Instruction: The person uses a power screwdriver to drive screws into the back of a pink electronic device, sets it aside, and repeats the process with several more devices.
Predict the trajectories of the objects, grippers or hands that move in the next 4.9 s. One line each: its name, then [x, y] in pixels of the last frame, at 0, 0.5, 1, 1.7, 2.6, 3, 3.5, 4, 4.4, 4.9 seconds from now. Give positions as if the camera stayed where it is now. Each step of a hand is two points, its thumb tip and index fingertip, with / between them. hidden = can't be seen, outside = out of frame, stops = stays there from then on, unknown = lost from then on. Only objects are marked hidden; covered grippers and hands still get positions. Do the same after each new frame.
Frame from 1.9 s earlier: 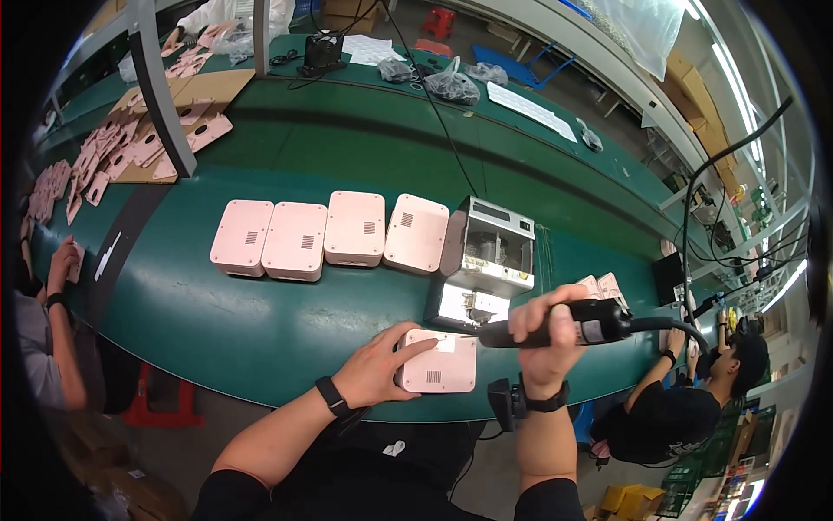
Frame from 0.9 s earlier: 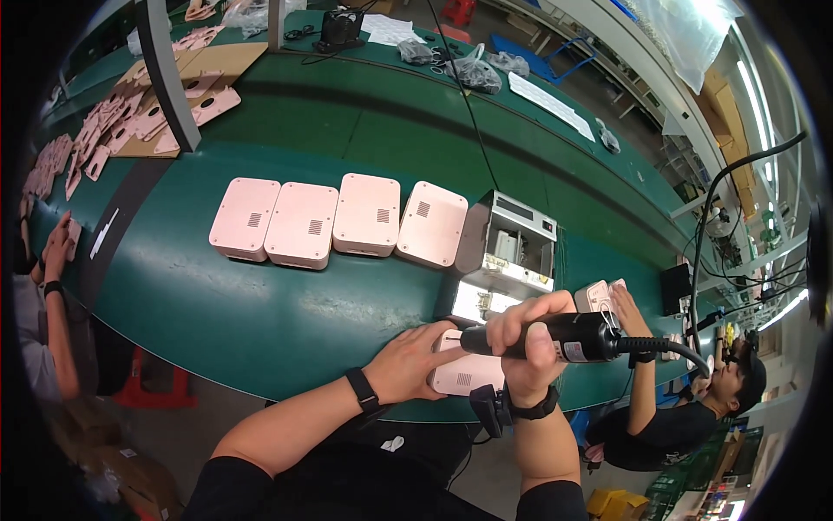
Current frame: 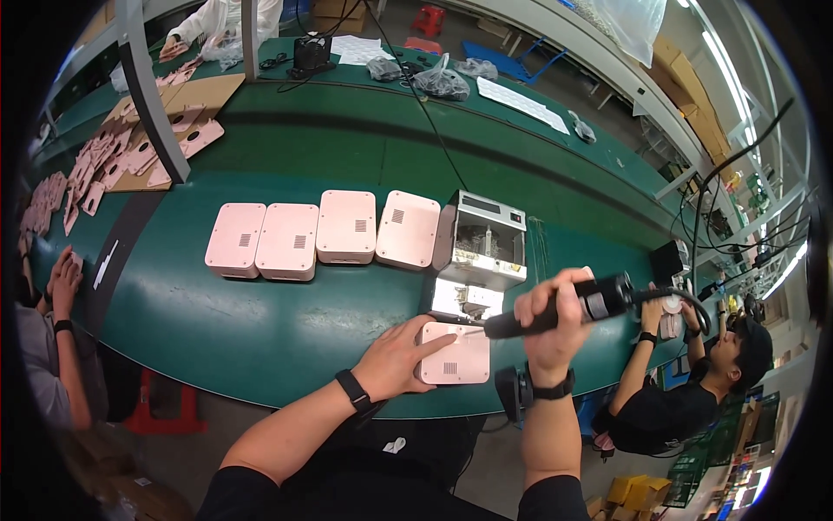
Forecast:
black power screwdriver: [560, 309] [530, 387] [494, 395] [555, 299] [515, 383] [562, 319] [560, 363] [552, 354] [553, 358] [547, 366]
pink electronic device: [453, 354] [454, 350] [451, 349] [437, 354] [429, 349] stops
left hand: [431, 383]/[455, 338] [431, 381]/[457, 333] [433, 379]/[457, 333] [415, 385]/[437, 338] [409, 382]/[429, 333] stops
right hand: [570, 287]/[562, 282] [532, 397]/[528, 363] [464, 415]/[484, 379] [562, 274]/[556, 268] [507, 395]/[511, 366] [559, 308]/[563, 291] [566, 353]/[565, 336] [547, 341]/[548, 331] [551, 345]/[551, 333] [547, 358]/[547, 344]

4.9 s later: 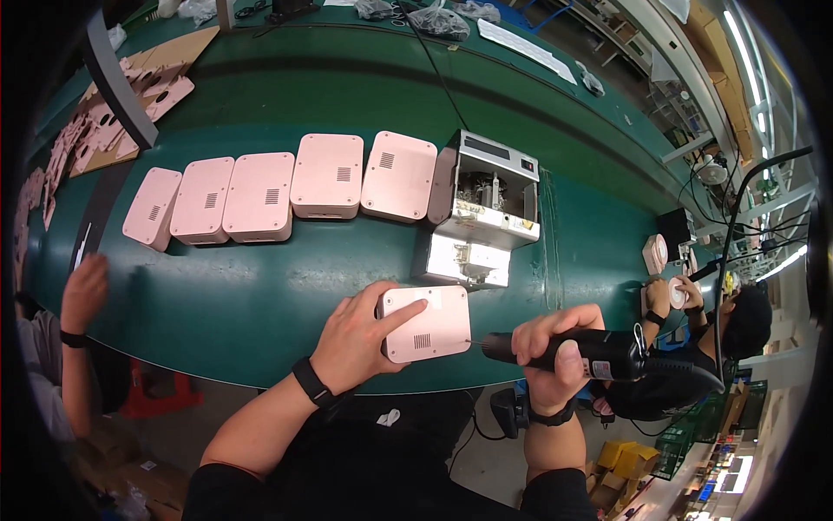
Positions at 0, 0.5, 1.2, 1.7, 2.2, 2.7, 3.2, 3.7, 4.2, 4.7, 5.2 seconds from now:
black power screwdriver: [565, 352] [566, 356] [632, 331] [585, 402] [571, 405] [578, 366] [578, 378] [579, 333] [570, 334] [572, 252] [566, 289]
pink electronic device: [426, 323] [425, 322] [432, 348] [472, 359] [598, 255] stops
pink electronic device: [152, 208] [152, 208] [152, 208] [152, 208] [152, 208] [152, 203] [202, 248] [283, 307] [382, 338] [421, 332] [421, 328]
left hand: [399, 357]/[425, 303] [397, 359]/[424, 304] [397, 371]/[413, 317] [444, 364]/[449, 336] [542, 299]/[530, 301] [181, 207]/[166, 185] [185, 280]/[170, 249] [318, 375]/[312, 329] [366, 375]/[377, 321] [397, 357]/[420, 311] [395, 358]/[419, 312]
right hand: [567, 344]/[564, 324] [565, 363]/[563, 338] [660, 313]/[640, 302] [593, 399]/[593, 387] [582, 399]/[582, 390] [588, 350]/[589, 348] [595, 359]/[590, 360] [579, 310]/[579, 313] [566, 317]/[571, 308] [569, 215]/[567, 218] [555, 263]/[554, 262]

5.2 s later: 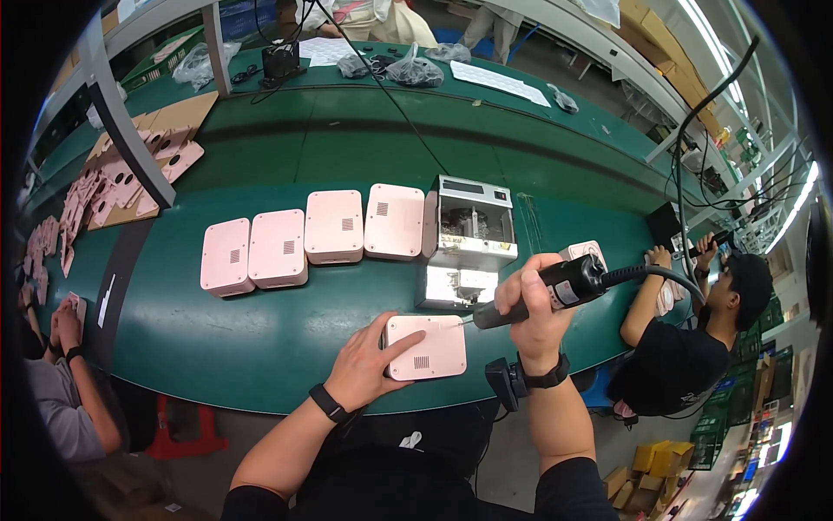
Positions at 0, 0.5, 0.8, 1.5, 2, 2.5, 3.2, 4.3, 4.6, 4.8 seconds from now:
black power screwdriver: [540, 293] [536, 303] [555, 287] [538, 286] [527, 283] [523, 275] [543, 285] [515, 301] [514, 300] [490, 300]
pink electronic device: [426, 346] [428, 347] [428, 347] [441, 338] [442, 337] [441, 338] [461, 341] [459, 339] [460, 341] [451, 348]
left hand: [408, 379]/[424, 334] [407, 379]/[422, 334] [408, 377]/[425, 334] [423, 369]/[440, 325] [424, 371]/[442, 326] [423, 370]/[440, 326] [445, 370]/[464, 328] [445, 370]/[463, 329] [447, 369]/[466, 332] [439, 374]/[459, 337]
right hand: [526, 272]/[527, 272] [522, 289]/[523, 285] [537, 269]/[536, 265] [529, 267]/[526, 260] [513, 268]/[513, 264] [507, 256]/[508, 253] [539, 262]/[532, 258] [505, 292]/[500, 276] [493, 296]/[493, 281] [465, 298]/[472, 283]

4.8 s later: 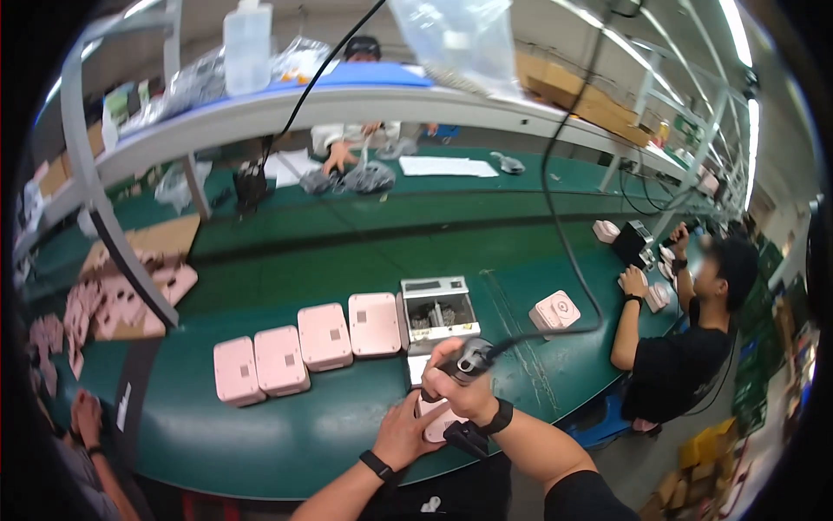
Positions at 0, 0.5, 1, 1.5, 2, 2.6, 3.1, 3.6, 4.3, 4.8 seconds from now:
black power screwdriver: [458, 369] [512, 324] [547, 378] [534, 389] [526, 398] [508, 372] [500, 332] [501, 393] [494, 405] [485, 397]
pink electronic device: [442, 415] [432, 408] [441, 422] [428, 403] [426, 405] stops
left hand: [441, 440]/[450, 405] [418, 437]/[424, 399] [440, 445]/[446, 407] [415, 439]/[420, 401] [418, 443]/[424, 405] [418, 441]/[423, 402] stops
right hand: [436, 372]/[441, 359] [493, 305]/[494, 302] [545, 362]/[552, 352] [527, 382]/[525, 373] [514, 391]/[516, 383] [487, 379]/[489, 369] [487, 316]/[487, 312] [490, 388]/[487, 376] [483, 405]/[484, 392] [474, 405]/[472, 389]

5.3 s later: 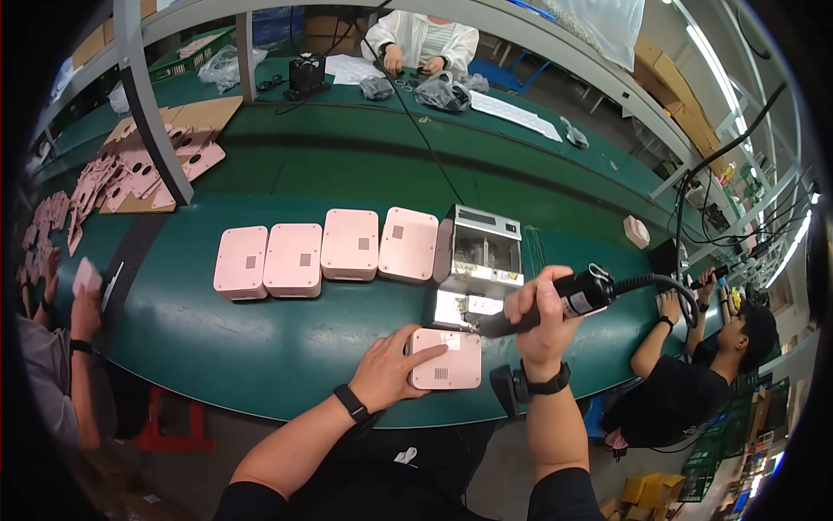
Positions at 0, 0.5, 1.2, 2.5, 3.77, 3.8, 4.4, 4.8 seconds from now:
black power screwdriver: [547, 302] [524, 375] [484, 387] [575, 458] [573, 388] [573, 388] [571, 374] [567, 303]
pink electronic device: [445, 359] [441, 355] [438, 359] [596, 337] stops
pink electronic device: [86, 277] [86, 277] [86, 277] hidden [207, 342] [217, 345] [479, 359] [478, 339]
left hand: [425, 390]/[445, 350] [427, 384]/[445, 344] [429, 391]/[442, 350] [521, 371]/[515, 367] [231, 377]/[216, 344] [238, 384]/[224, 350] [414, 413]/[441, 380] [411, 400]/[438, 351]
right hand: [546, 284]/[541, 282] [533, 368]/[522, 348] [460, 397]/[470, 370] [572, 442]/[572, 440] [599, 374]/[603, 372] [599, 373]/[602, 371] [574, 359]/[584, 355] [578, 282]/[576, 275]

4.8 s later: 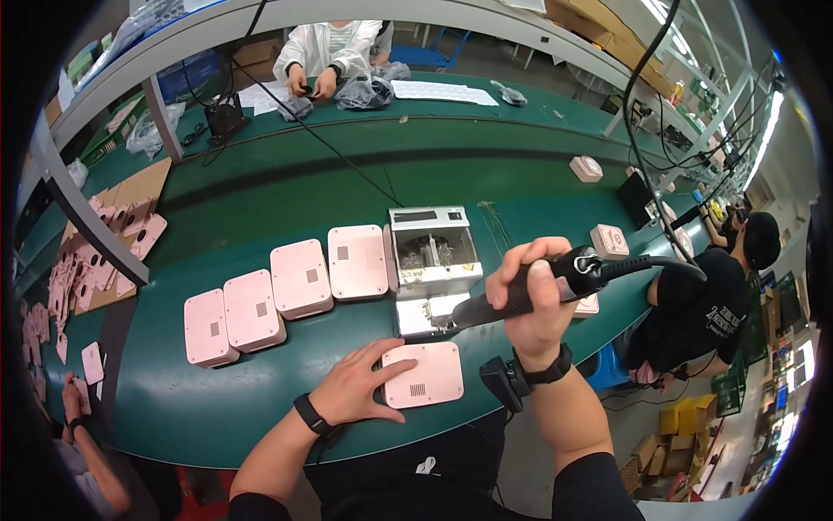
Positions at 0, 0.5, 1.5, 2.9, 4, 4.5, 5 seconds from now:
black power screwdriver: [528, 290] [530, 316] [529, 310] [515, 308] [469, 322] [464, 330] [507, 282]
left hand: [405, 416]/[416, 362] [399, 416]/[415, 364] [416, 414]/[420, 364] [417, 406]/[420, 361] [435, 403]/[444, 359] stops
right hand: [534, 264]/[531, 256] [533, 297]/[533, 282] [535, 285]/[536, 274] [514, 285]/[514, 271] [464, 310]/[467, 291] [465, 325]/[469, 303] [510, 249]/[508, 242]

